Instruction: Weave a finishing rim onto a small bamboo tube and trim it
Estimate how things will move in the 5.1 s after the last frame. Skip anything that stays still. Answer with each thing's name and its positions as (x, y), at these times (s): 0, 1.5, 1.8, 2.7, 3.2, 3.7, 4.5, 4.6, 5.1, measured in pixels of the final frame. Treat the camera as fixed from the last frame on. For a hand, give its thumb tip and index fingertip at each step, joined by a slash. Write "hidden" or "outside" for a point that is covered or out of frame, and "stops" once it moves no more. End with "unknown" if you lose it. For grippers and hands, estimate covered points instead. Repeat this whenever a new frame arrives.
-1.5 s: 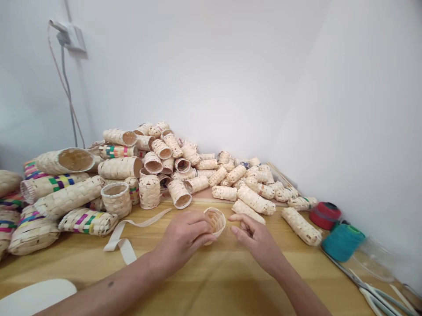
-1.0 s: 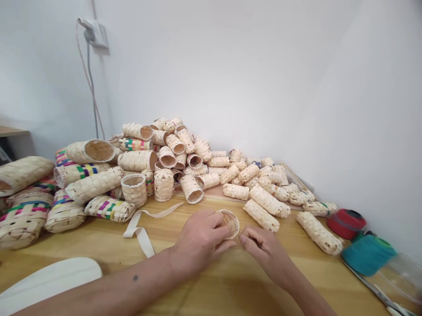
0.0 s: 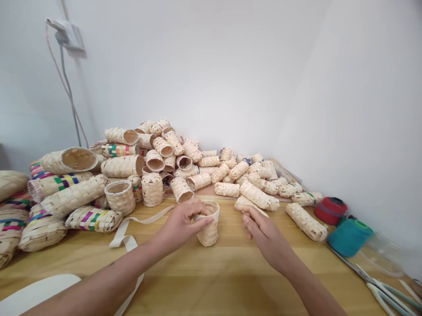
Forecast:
small woven bamboo tube with white rim: (208, 224) (213, 217) (212, 219) (211, 219) (232, 245) (235, 260) (221, 249) (221, 247) (218, 226)
left hand: (213, 217)/(209, 224) (218, 225)/(219, 229) (218, 230)/(222, 237) (220, 236)/(223, 236) (229, 254)/(227, 261) (236, 254)/(228, 263) (223, 232)/(225, 230) (221, 230)/(221, 217) (227, 240)/(225, 216)
right hand: (243, 216)/(236, 212) (232, 227)/(224, 229) (227, 229)/(225, 237) (229, 229)/(220, 226) (244, 215)/(242, 223) unknown

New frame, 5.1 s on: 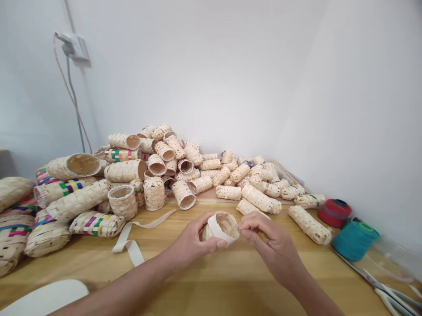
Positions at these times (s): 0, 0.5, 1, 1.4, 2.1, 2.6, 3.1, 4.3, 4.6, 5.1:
small woven bamboo tube with white rim: (220, 230) (219, 230) (219, 235) (219, 252) (215, 255) (215, 256) (211, 256) (211, 249) (213, 248) (206, 214)
left hand: (229, 244)/(227, 220) (224, 247)/(227, 215) (226, 250)/(227, 223) (227, 248)/(235, 238) (225, 242)/(230, 244) (225, 243)/(230, 246) (226, 245)/(227, 247) (225, 233)/(232, 231) (231, 248)/(229, 232) (210, 224)/(206, 202)
right hand: (242, 230)/(239, 237) (242, 235)/(232, 241) (239, 235)/(233, 244) (237, 239)/(232, 248) (235, 239)/(232, 252) (235, 238)/(233, 253) (235, 242)/(231, 253) (234, 238)/(226, 233) (237, 237)/(231, 243) (272, 206)/(269, 213)

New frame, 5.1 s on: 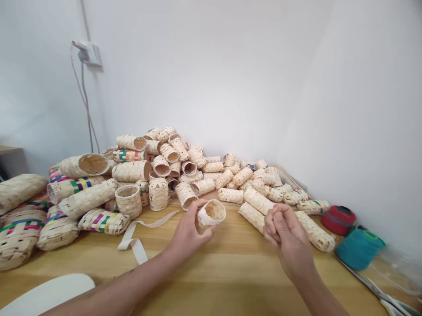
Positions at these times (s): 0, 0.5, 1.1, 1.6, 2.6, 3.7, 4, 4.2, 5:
small woven bamboo tube with white rim: (210, 216) (197, 205) (224, 236) (228, 265) (224, 243) (217, 224) (218, 227) (216, 222) (227, 236)
left hand: (213, 226)/(210, 204) (204, 208)/(194, 195) (222, 234)/(222, 212) (227, 244)/(233, 239) (225, 232)/(226, 237) (220, 237)/(227, 243) (223, 237)/(229, 244) (222, 234)/(226, 240) (228, 247)/(235, 249)
right hand: (275, 210)/(272, 217) (272, 208)/(271, 213) (238, 234)/(236, 242) (240, 237)/(238, 249) (237, 231)/(232, 237) (235, 237)/(227, 240) (233, 236)/(231, 246) (234, 237)/(229, 235) (232, 241)/(235, 252)

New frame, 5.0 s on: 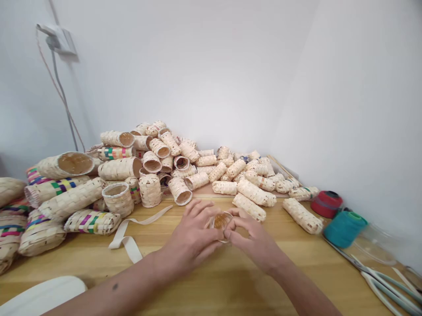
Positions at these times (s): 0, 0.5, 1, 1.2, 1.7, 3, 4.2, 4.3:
small woven bamboo tube with white rim: (219, 227) (230, 243) (229, 243) (224, 237) (214, 231) (216, 228) (208, 251) (208, 251)
left hand: (221, 237)/(227, 239) (225, 253)/(226, 258) (224, 247)/(222, 257) (218, 238)/(217, 244) (215, 225)/(220, 205) (214, 235)/(223, 217) (215, 237)/(226, 233) (216, 237)/(227, 238)
right hand: (225, 231)/(227, 242) (262, 196)/(261, 202) (270, 192)/(270, 200) (262, 199)/(259, 202) (229, 229)/(231, 239) (235, 230)/(227, 241) (223, 235)/(226, 248) (223, 235)/(226, 247)

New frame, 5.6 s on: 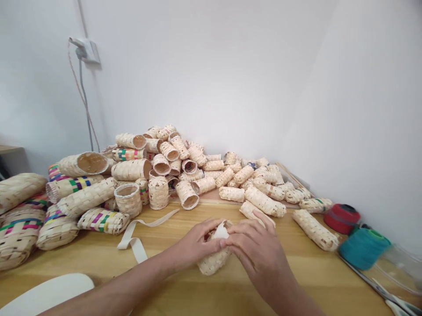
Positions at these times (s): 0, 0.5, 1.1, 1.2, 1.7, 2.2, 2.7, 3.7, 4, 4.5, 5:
small woven bamboo tube with white rim: (215, 249) (219, 232) (216, 223) (213, 219) (218, 224) (208, 211) (206, 212) (222, 243) (223, 245) (222, 244) (222, 241)
right hand: (232, 242)/(226, 245) (236, 246)/(233, 263) (258, 258)/(253, 265) (257, 262)/(253, 269) (242, 228)/(240, 222) (225, 264)/(228, 280) (229, 264)/(233, 283) (235, 239)/(233, 249) (234, 237)/(234, 248) (239, 229)/(239, 227) (244, 227)/(240, 226)

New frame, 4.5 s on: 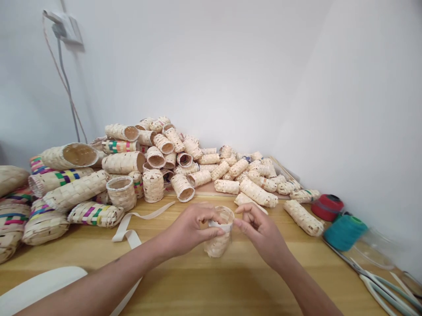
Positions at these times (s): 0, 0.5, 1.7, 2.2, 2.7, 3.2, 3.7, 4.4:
small woven bamboo tube with white rim: (218, 233) (218, 230) (215, 226) (214, 224) (211, 211) (214, 213) (218, 220) (230, 232)
left hand: (227, 231)/(226, 232) (221, 220)/(218, 226) (218, 216)/(212, 221) (218, 217)/(213, 221) (217, 221)/(218, 229) (220, 224)/(216, 230) (226, 237)/(224, 239) (233, 244)/(222, 250)
right hand: (234, 218)/(234, 217) (240, 216)/(235, 215) (232, 221)/(226, 223) (232, 222)/(223, 223) (224, 225)/(222, 231) (225, 226)/(226, 220) (228, 230)/(228, 235) (294, 187)/(298, 194)

